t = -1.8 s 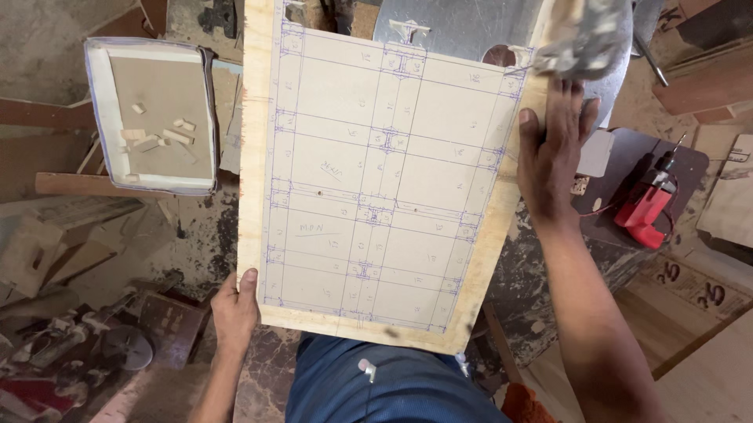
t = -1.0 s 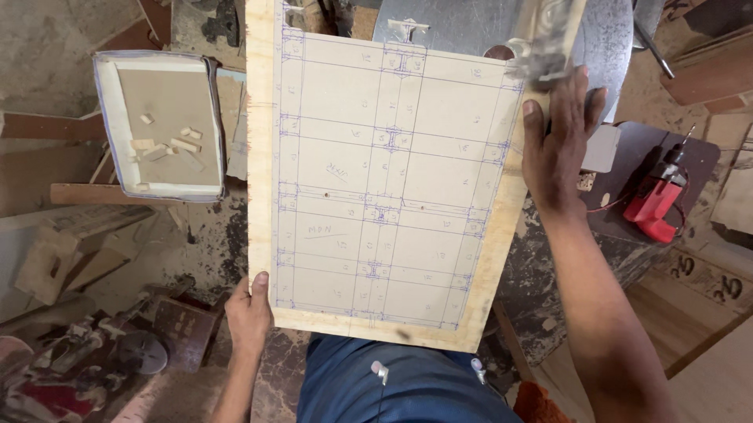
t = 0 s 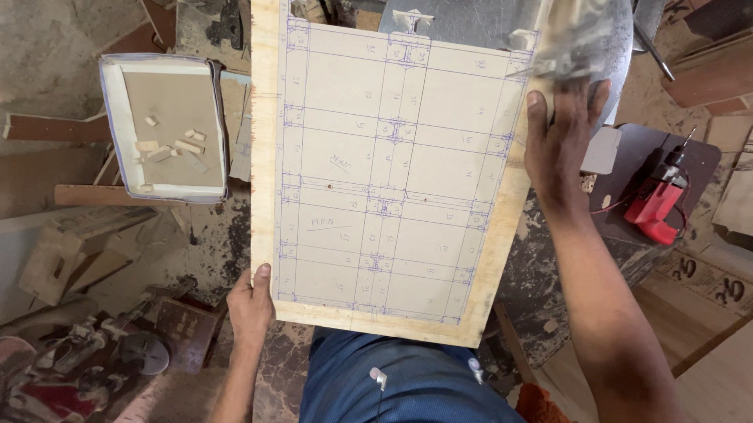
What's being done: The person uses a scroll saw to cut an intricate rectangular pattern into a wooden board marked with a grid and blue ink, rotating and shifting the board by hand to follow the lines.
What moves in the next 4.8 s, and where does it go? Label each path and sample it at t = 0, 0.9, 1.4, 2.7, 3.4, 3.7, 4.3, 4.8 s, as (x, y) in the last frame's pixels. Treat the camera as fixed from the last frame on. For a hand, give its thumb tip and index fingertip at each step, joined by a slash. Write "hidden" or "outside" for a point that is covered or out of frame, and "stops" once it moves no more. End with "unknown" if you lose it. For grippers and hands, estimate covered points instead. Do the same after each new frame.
wooden board with blue grid pattern: (394, 133) (394, 126) (396, 123) (400, 114) (402, 107) (405, 107) (402, 97) (399, 93)
left hand: (264, 267)/(269, 275) (266, 265)/(270, 273) (263, 259)/(268, 266) (265, 254)/(266, 261) (269, 253)/(272, 257) (269, 249)/(274, 260) (263, 244)/(271, 254) (264, 244)/(270, 248)
right hand: (539, 98)/(548, 67) (539, 88)/(544, 74) (546, 93)/(569, 60) (541, 79)/(547, 68) (536, 70)/(571, 36) (551, 73)/(577, 41) (558, 52)/(586, 13) (558, 63)/(581, 19)

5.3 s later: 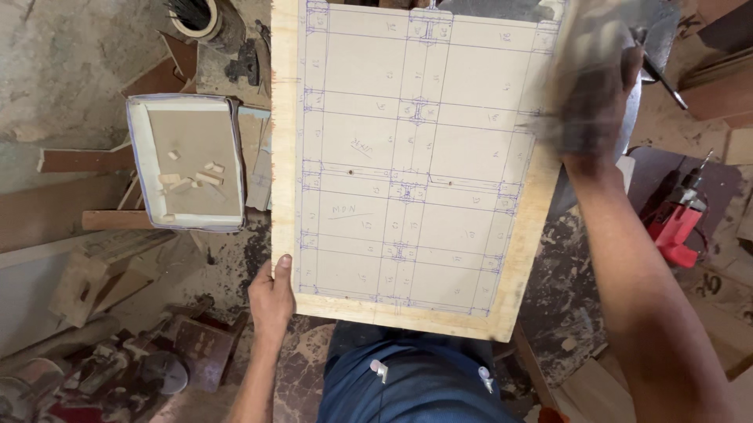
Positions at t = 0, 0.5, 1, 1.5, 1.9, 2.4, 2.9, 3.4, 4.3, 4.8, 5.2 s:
wooden board with blue grid pattern: (416, 113) (416, 104) (419, 104) (421, 102) (422, 100) (422, 97) (422, 93) (418, 86) (416, 78) stops
left hand: (285, 257)/(290, 267) (287, 253)/(292, 261) (286, 249)/(289, 256) (286, 249)/(291, 254) (287, 247)/(288, 254) (286, 243)/(291, 253) (285, 240)/(289, 250) (286, 240)/(292, 249) (282, 234)/(289, 244) stops
right hand: (580, 69)/(579, 32) (578, 85)/(599, 51) (542, 134)/(571, 95) (545, 132)/(574, 98) (549, 131)/(571, 100) (542, 129)/(576, 96) (551, 125)/(579, 87) (558, 112)/(578, 86) (535, 115)/(580, 73) (544, 114)/(572, 72) (558, 90)/(585, 79)

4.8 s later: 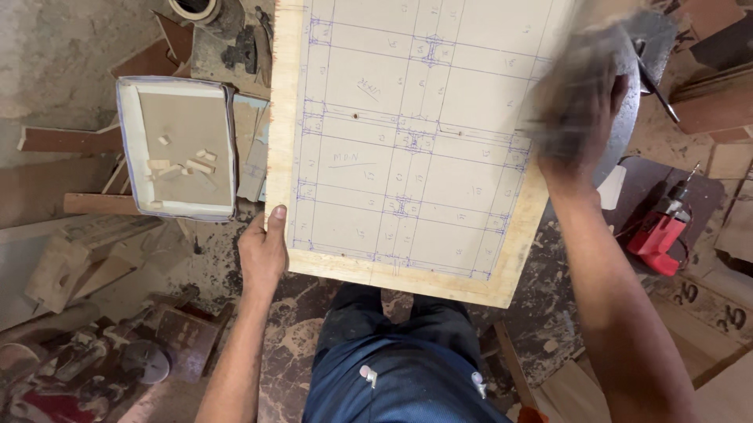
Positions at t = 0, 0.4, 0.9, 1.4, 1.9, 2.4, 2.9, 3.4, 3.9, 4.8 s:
wooden board with blue grid pattern: (429, 53) (430, 50) (409, 66) (407, 86) (408, 96) (412, 126) (416, 155) (427, 183) (435, 190) (435, 184)
left hand: (279, 209)/(285, 218) (280, 210)/(286, 223) (313, 255)/(325, 263) (344, 279)/(354, 278) (346, 286)/(357, 287) (278, 226)/(281, 227) (189, 68)/(140, 11) (210, 172)/(168, 133) (231, 224)/(189, 197) (228, 215)/(186, 186)
right hand: (552, 102)/(585, 59) (569, 77)/(599, 65) (566, 77)/(589, 53) (568, 53)/(573, 43) (564, 53)/(584, 39) unknown

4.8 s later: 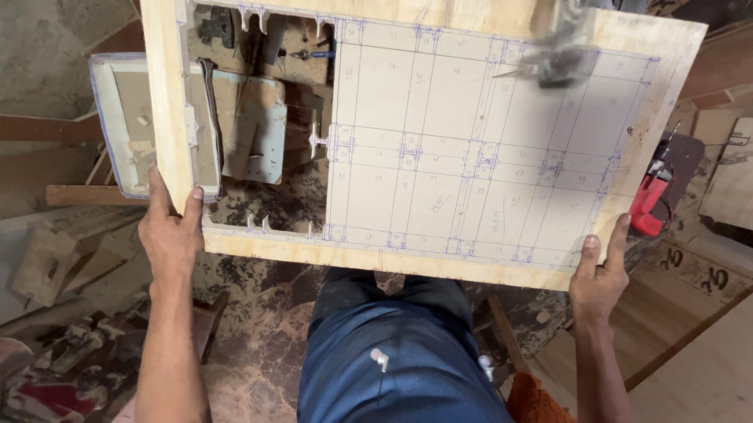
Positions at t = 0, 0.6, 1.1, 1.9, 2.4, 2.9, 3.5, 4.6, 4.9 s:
wooden board with blue grid pattern: (408, 147) (407, 142) (406, 138) (409, 133) (411, 133) (411, 129) (402, 126) (403, 146) (418, 102)
rectangular wooden cutout: hidden hidden hidden hidden hidden hidden hidden (405, 62) (308, 92)
left hand: (199, 194)/(152, 165) (197, 187)/(148, 159) (196, 184)/(147, 157) (193, 179)/(143, 151) (197, 178)/(147, 152) (195, 179)/(147, 154) (191, 192)/(139, 169) (139, 217)/(70, 179) (168, 195)/(110, 162)
right hand: (593, 236)/(627, 217) (591, 230)/(627, 209) (593, 224)/(630, 204) (595, 227)/(631, 205) (600, 226)/(638, 204) (600, 219)/(639, 194) (595, 94)/(591, 79) (357, 165)/(364, 149) (317, 179)/(323, 157)

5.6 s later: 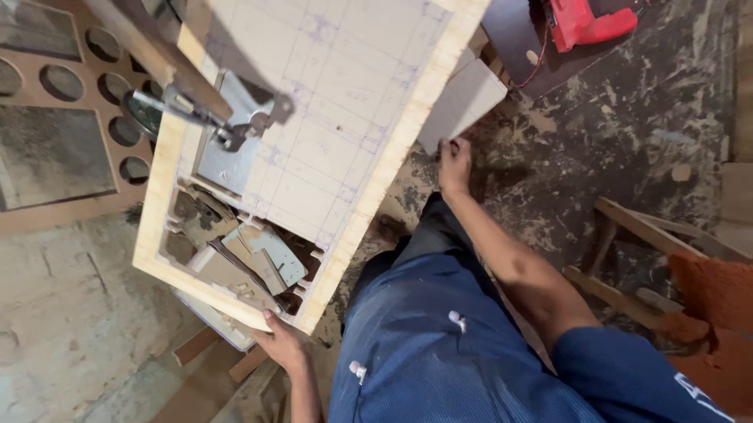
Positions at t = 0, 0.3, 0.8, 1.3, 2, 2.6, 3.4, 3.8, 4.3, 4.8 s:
wooden board with blue grid pattern: (299, 94) (295, 114) (324, 164) (327, 162) (337, 146) (347, 124) (343, 95) (339, 88) stops
rectangular wooden cutout: (459, 103) (449, 81) hidden hidden hidden hidden hidden hidden hidden hidden
left hand: (265, 314)/(265, 319) (278, 314)/(274, 320) (276, 312)/(263, 317) (251, 314)/(224, 319) (222, 283)/(207, 282) (225, 230)/(218, 225) (254, 250)/(264, 247) (264, 253)/(275, 249) stops
right hand: (442, 138)/(446, 137) (421, 122)/(424, 121) (446, 124)/(446, 108) (466, 91)/(468, 83) (503, 144)/(497, 140) (450, 182)/(450, 197) (445, 133)/(448, 135) (445, 132)/(444, 116) (441, 127)/(440, 117) (445, 125)/(445, 125)

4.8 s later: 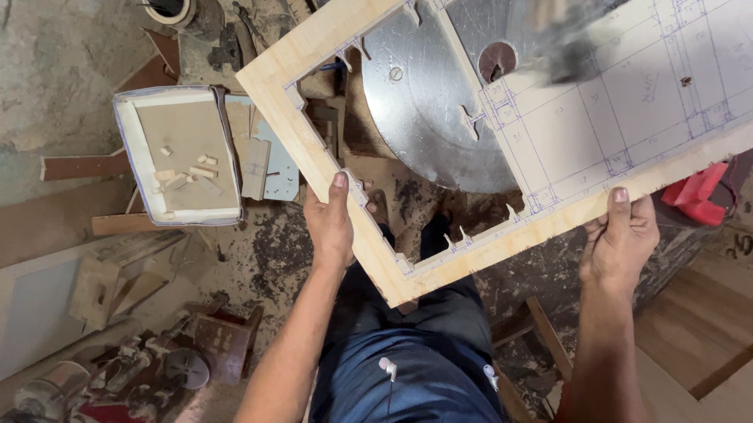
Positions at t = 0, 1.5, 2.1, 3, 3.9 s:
wooden board with blue grid pattern: (584, 71) (580, 72) (577, 72) (585, 78) (574, 101)
left hand: (340, 173)/(342, 171) (336, 176)/(338, 174) (332, 174)/(336, 174) (327, 155)/(330, 155) (316, 62)/(307, 54)
right hand: (621, 189)/(616, 188) (617, 195)/(613, 190) (613, 192)/(607, 195) (674, 189)/(664, 191) (590, 239)/(581, 247)

